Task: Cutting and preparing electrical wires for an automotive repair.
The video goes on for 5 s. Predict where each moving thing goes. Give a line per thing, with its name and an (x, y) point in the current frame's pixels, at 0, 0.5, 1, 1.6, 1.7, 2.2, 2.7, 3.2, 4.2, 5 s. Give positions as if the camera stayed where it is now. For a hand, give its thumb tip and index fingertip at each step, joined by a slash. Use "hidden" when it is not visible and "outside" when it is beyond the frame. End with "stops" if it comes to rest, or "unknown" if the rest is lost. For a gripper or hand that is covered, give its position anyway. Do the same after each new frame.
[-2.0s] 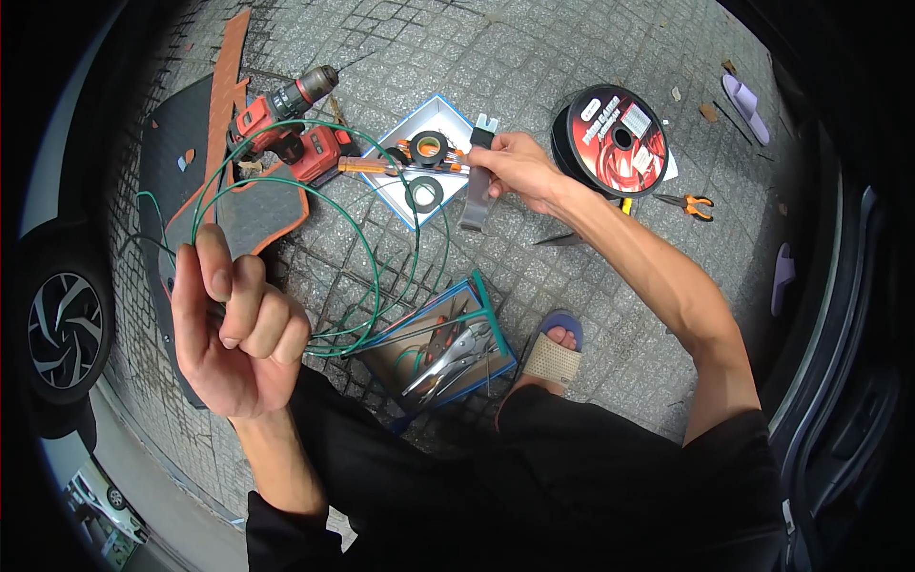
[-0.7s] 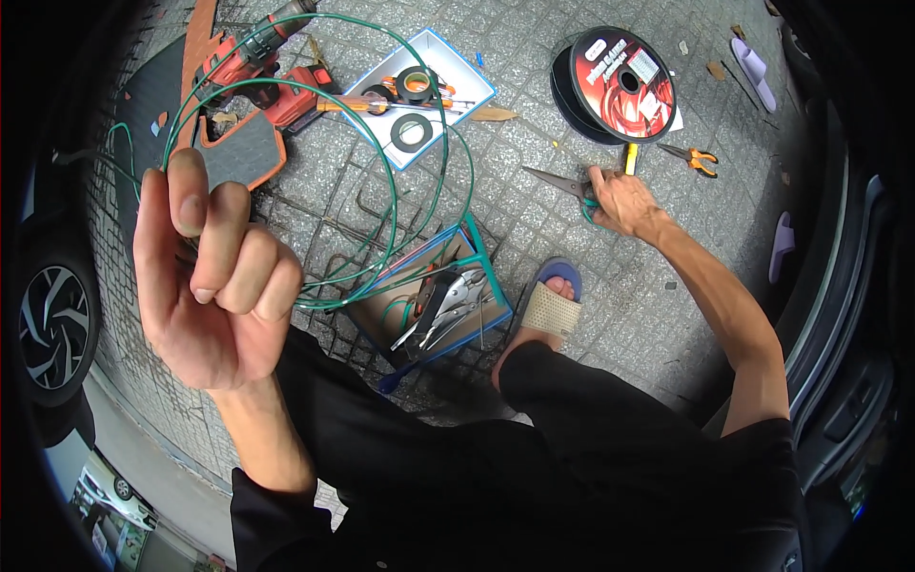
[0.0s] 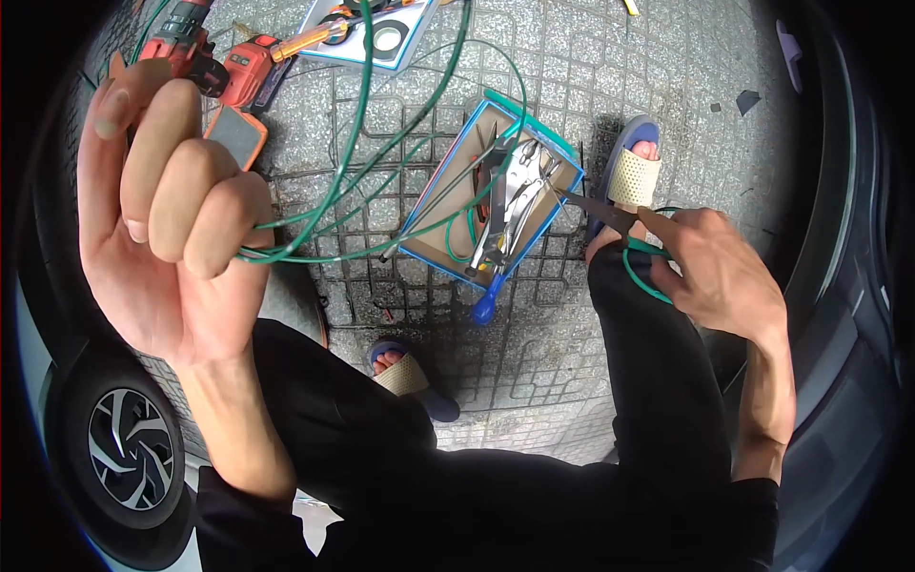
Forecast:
green wire coil: (315, 172) (339, 122) (327, 98) (339, 78) (298, 89) (241, 121) (333, 105) (345, 76) (334, 14) (235, 180)
green-handled scissors: (632, 232) (556, 259) (545, 226) (483, 197) (466, 216) stops
yellow-handled screwdriver: (631, 6) (631, 6) (631, 6) (631, 6) (631, 6) (624, 7) (617, 285) (466, 265) stops
orange-handled pliers: outside outside outside outside outside outside outside outside outside (539, 224)
left hand: (132, 93)/(132, 126) (181, 76)/(192, 97) (192, 64)/(201, 75) (217, 64)/(230, 81) (190, 80)/(201, 89) (147, 142)/(159, 150) (199, 91)/(211, 102) (225, 66)/(245, 71) (211, 48)/(239, 38) (133, 189)/(137, 224)
right hand: (681, 262)/(659, 219) (595, 279)/(612, 274) (566, 266)/(565, 234) (521, 234)/(526, 234) (603, 156)/(603, 158) (623, 25)/(641, 15) (627, 331)/(616, 311) (564, 267)/(562, 256) (684, 28)/(692, 4) (544, 279)/(566, 265)

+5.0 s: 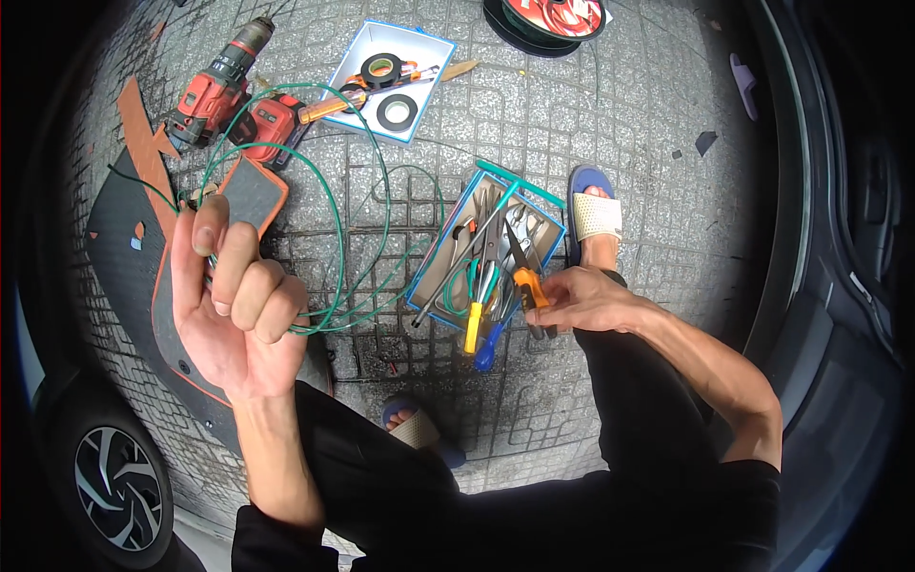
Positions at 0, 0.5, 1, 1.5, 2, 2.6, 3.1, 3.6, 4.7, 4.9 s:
green wire coil: (293, 229) (264, 261) (221, 255) (279, 153) (332, 167) (343, 177) (370, 167) (320, 158) (306, 175) (317, 179)
orange-handled pliers: (525, 276) (487, 263) stops
white box with tape rolls: (387, 80) (387, 80) (405, 69) (372, 181) (369, 171) stops
left hand: (185, 220)/(196, 253) (181, 231)/(196, 266) (137, 271)/(133, 259) (157, 177)/(174, 170) (244, 151)/(275, 146) (330, 167)/(366, 178) (342, 158)/(373, 166) (240, 150)/(255, 162) (241, 138)/(256, 168) (247, 139)/(261, 186)
right hand: (533, 323)/(549, 310) (417, 104)/(431, 115) (452, 115)/(444, 108) (428, 188)/(439, 188) (414, 141)/(399, 173) (396, 109)/(382, 119) (365, 120)/(353, 120) (407, 154)/(381, 183) (487, 181)/(490, 176) (481, 153)/(476, 148)

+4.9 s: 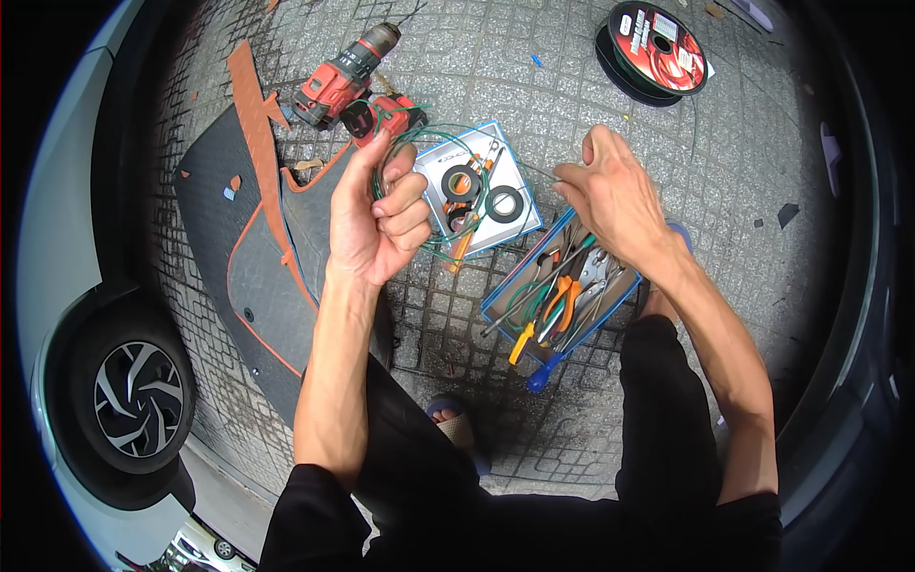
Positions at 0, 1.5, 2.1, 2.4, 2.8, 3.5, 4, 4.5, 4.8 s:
green wire coil: (433, 186) (444, 209) (444, 214) (462, 214) (459, 214) (472, 195) (477, 199) (483, 204) (464, 196)
left hand: (378, 137)/(384, 180) (440, 193)/(416, 233) (430, 162)/(443, 199) (432, 150)/(493, 203) (418, 145)/(490, 198) (495, 192)/(493, 224) (498, 212)/(481, 231) (498, 197)/(477, 238) (437, 163)/(421, 209)
right hand: (580, 193)/(576, 187) (510, 160)/(492, 147) (528, 141)/(532, 130) (493, 160)/(483, 148) (507, 160)/(490, 151) (498, 157)/(490, 133) (462, 189)/(471, 177) (475, 60)/(474, 82) (480, 97)/(478, 103)

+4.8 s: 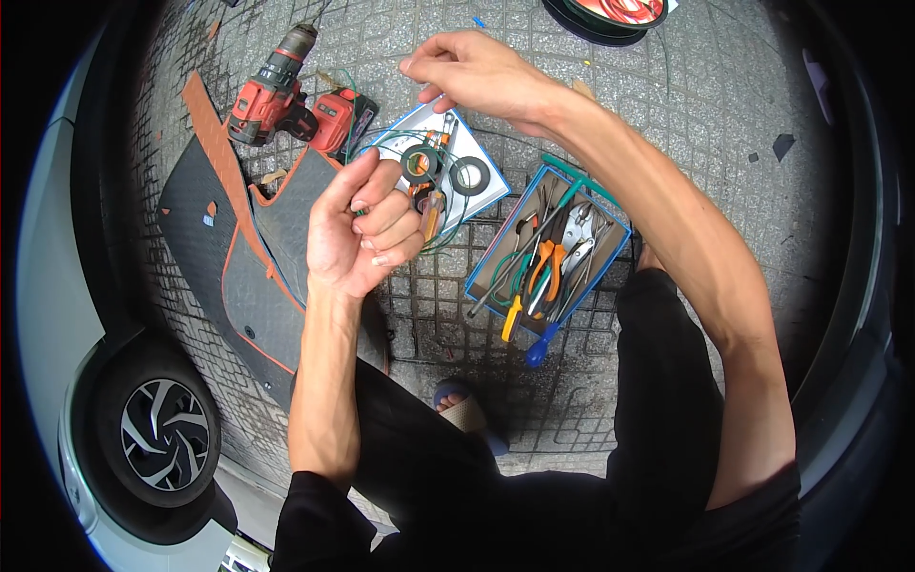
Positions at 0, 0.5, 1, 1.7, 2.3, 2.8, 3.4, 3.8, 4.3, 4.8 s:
green wire coil: (407, 179) (428, 188) (417, 189) (439, 212) (432, 181) (413, 149) (405, 172) (428, 167) (444, 166) (444, 166)
red cordless drill: (290, 104) (290, 104) (290, 104) (290, 104) (290, 104) (290, 104) (290, 104) (290, 104) (293, 100) (214, 220)
left hand: (369, 152)/(359, 202) (375, 167)/(353, 219) (402, 161)/(402, 174) (436, 199)/(432, 216) (414, 155)/(413, 163) (400, 167)/(391, 159) (417, 188)/(393, 164) (358, 172)/(323, 166) (317, 102)/(302, 89) (232, 197)/(216, 190)
right hand: (404, 73)/(411, 79) (431, 189)/(403, 145) (433, 159)/(427, 161) (478, 182)/(435, 136) (435, 151)/(442, 164) (450, 176)/(448, 143) (426, 172)/(409, 138) (444, 172)/(428, 138) (592, 149)/(595, 145) (519, 132)/(517, 130)

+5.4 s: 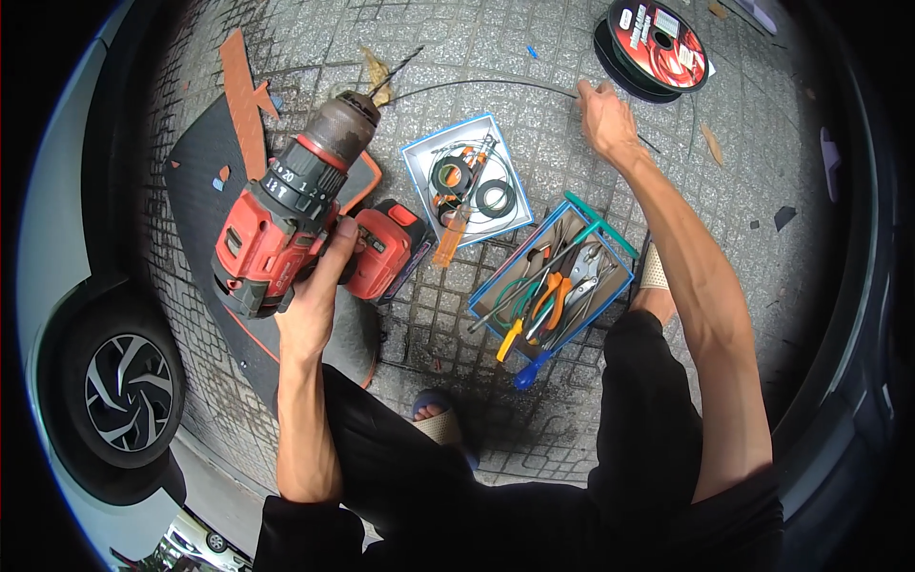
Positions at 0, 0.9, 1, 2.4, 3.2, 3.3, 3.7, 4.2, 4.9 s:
red cordless drill: (307, 229) (393, 242) (373, 240) (429, 320) (288, 249) (279, 253) (266, 247) (262, 275) (255, 283)
long thin black strip: (500, 84) (382, 134) (363, 126) (390, 366) (402, 342) (405, 346) (393, 355) (366, 363) (402, 327)
green T-handle wrench: (546, 266) (546, 266) (546, 266) (336, 170) (283, 210) (288, 208) (286, 200) (280, 215) (285, 206)
blue cardboard tool box: (552, 279) (552, 279) (552, 279) (552, 279) (559, 277) (564, 275) (555, 275) (617, 269) (631, 291)
left hand: (349, 226)/(335, 208) (418, 262)/(403, 246) (405, 256)/(392, 238) (382, 271)/(383, 245) (309, 189)/(330, 149) (315, 183)/(334, 145) (324, 182)/(344, 142) (315, 202)/(333, 164) (335, 183)/(331, 155)
right hand: (584, 103)/(583, 97) (528, 32)/(543, 24) (562, 55)/(577, 48) (361, 253)/(357, 244) (590, 306)/(587, 298) (594, 303)/(594, 293) (591, 302)/(591, 283) (668, 293)/(651, 276) (676, 315)/(662, 292)

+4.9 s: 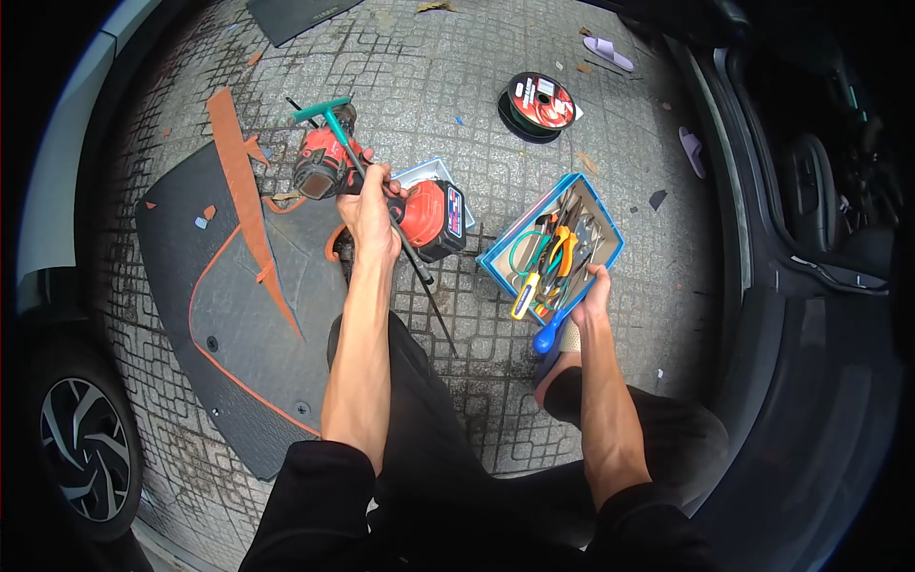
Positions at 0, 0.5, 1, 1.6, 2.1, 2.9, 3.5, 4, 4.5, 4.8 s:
red cordless drill: (365, 186) (311, 211) (239, 236) hidden hidden hidden hidden hidden outside outside
long thin black strip: (415, 272) (379, 311) (363, 316) hidden hidden hidden hidden hidden hidden hidden
green T-handle wrench: (360, 169) (290, 207) (184, 242) hidden hidden hidden outside outside outside outside
blue cardboard tool box: (552, 249) (515, 249) (524, 243) stops
left hand: (381, 168)/(371, 157) (325, 197)/(319, 179) (217, 213)/(210, 196) unknown
right hand: (589, 265)/(574, 256) (548, 259)/(536, 256) (650, 308)/(651, 291) (751, 460)/(726, 470) (695, 551)/(697, 504) unknown

